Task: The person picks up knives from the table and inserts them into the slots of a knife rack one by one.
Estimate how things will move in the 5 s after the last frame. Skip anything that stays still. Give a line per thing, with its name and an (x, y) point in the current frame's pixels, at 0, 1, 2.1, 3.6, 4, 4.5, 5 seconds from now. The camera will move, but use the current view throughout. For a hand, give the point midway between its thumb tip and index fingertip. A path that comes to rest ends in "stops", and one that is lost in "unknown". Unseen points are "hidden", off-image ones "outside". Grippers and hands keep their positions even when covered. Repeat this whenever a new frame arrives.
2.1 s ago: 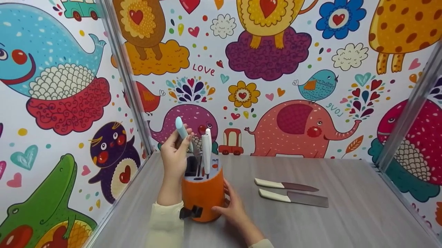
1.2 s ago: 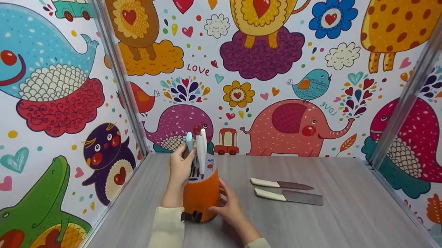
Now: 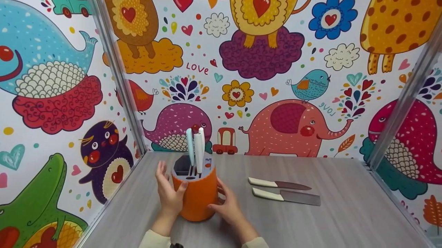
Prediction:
cream-handled cleaver: (283, 196) (283, 196) (283, 196) (282, 195) (281, 188) (280, 185) (270, 184)
left hand: (175, 173) (185, 186) (185, 186) (185, 186) (185, 186) (185, 186) (169, 177)
right hand: (211, 192) (212, 194) (267, 195) (273, 194) (276, 185) (277, 179) (268, 179)

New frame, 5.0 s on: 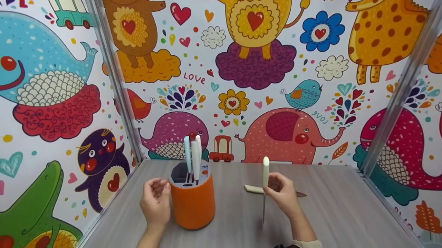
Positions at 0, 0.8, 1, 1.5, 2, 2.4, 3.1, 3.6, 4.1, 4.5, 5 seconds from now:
cream-handled cleaver: (265, 190) (248, 194) (242, 196) (240, 194) (238, 194) (240, 196) (227, 187) (215, 164) (195, 155) (185, 153) (187, 151)
left hand: (165, 184) (239, 182) (241, 183) (246, 185) (244, 184) (247, 187) (232, 175) (219, 151) (199, 143) (189, 143) (191, 142)
right hand: (263, 186) (245, 191) (239, 192) (238, 192) (252, 187) (266, 179) (232, 197) (218, 195) (205, 198) stops

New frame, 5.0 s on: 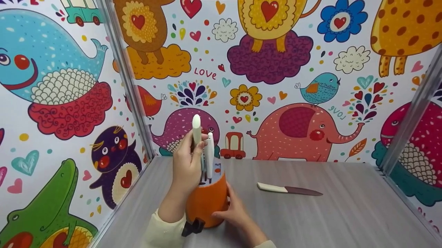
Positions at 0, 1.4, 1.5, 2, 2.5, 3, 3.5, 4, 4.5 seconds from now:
cream-handled cleaver: (200, 149) (198, 152) (197, 155) (196, 162) (198, 165) stops
left hand: (204, 140) (200, 141) (200, 145) (198, 156) (195, 161) (187, 181) (195, 189) stops
right hand: (217, 196) (217, 196) (217, 196) (217, 196) (217, 196) (217, 197) (218, 196) (223, 191) (257, 187)

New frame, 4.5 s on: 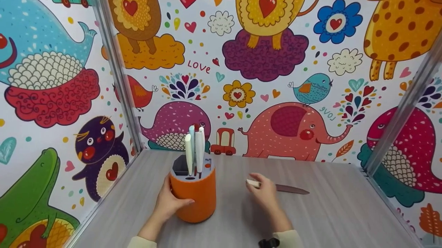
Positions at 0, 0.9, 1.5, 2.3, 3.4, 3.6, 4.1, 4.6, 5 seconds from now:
cream-handled pointed knife: (276, 187) (276, 190) (278, 200) (273, 194) (263, 180) (261, 180) (252, 182) (242, 186) (236, 183)
left hand: (184, 186) (184, 185) (184, 184) (183, 185) (180, 183) (175, 174) (231, 179) (236, 172) (239, 173)
right hand: (246, 184) (259, 194) (264, 199) (262, 190) (259, 171) (257, 172) (247, 175) (237, 180) (232, 180)

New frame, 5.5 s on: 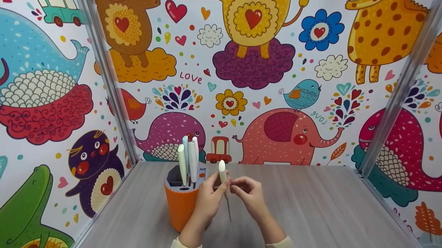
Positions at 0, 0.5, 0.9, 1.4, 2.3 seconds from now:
cream-handled pointed knife: (225, 189) (203, 176) (185, 160) (177, 154) (185, 162)
left hand: (230, 179) (203, 164) (183, 147) (177, 141) (189, 157)
right hand: (231, 188) (225, 189) (208, 198) (206, 205) (204, 205)

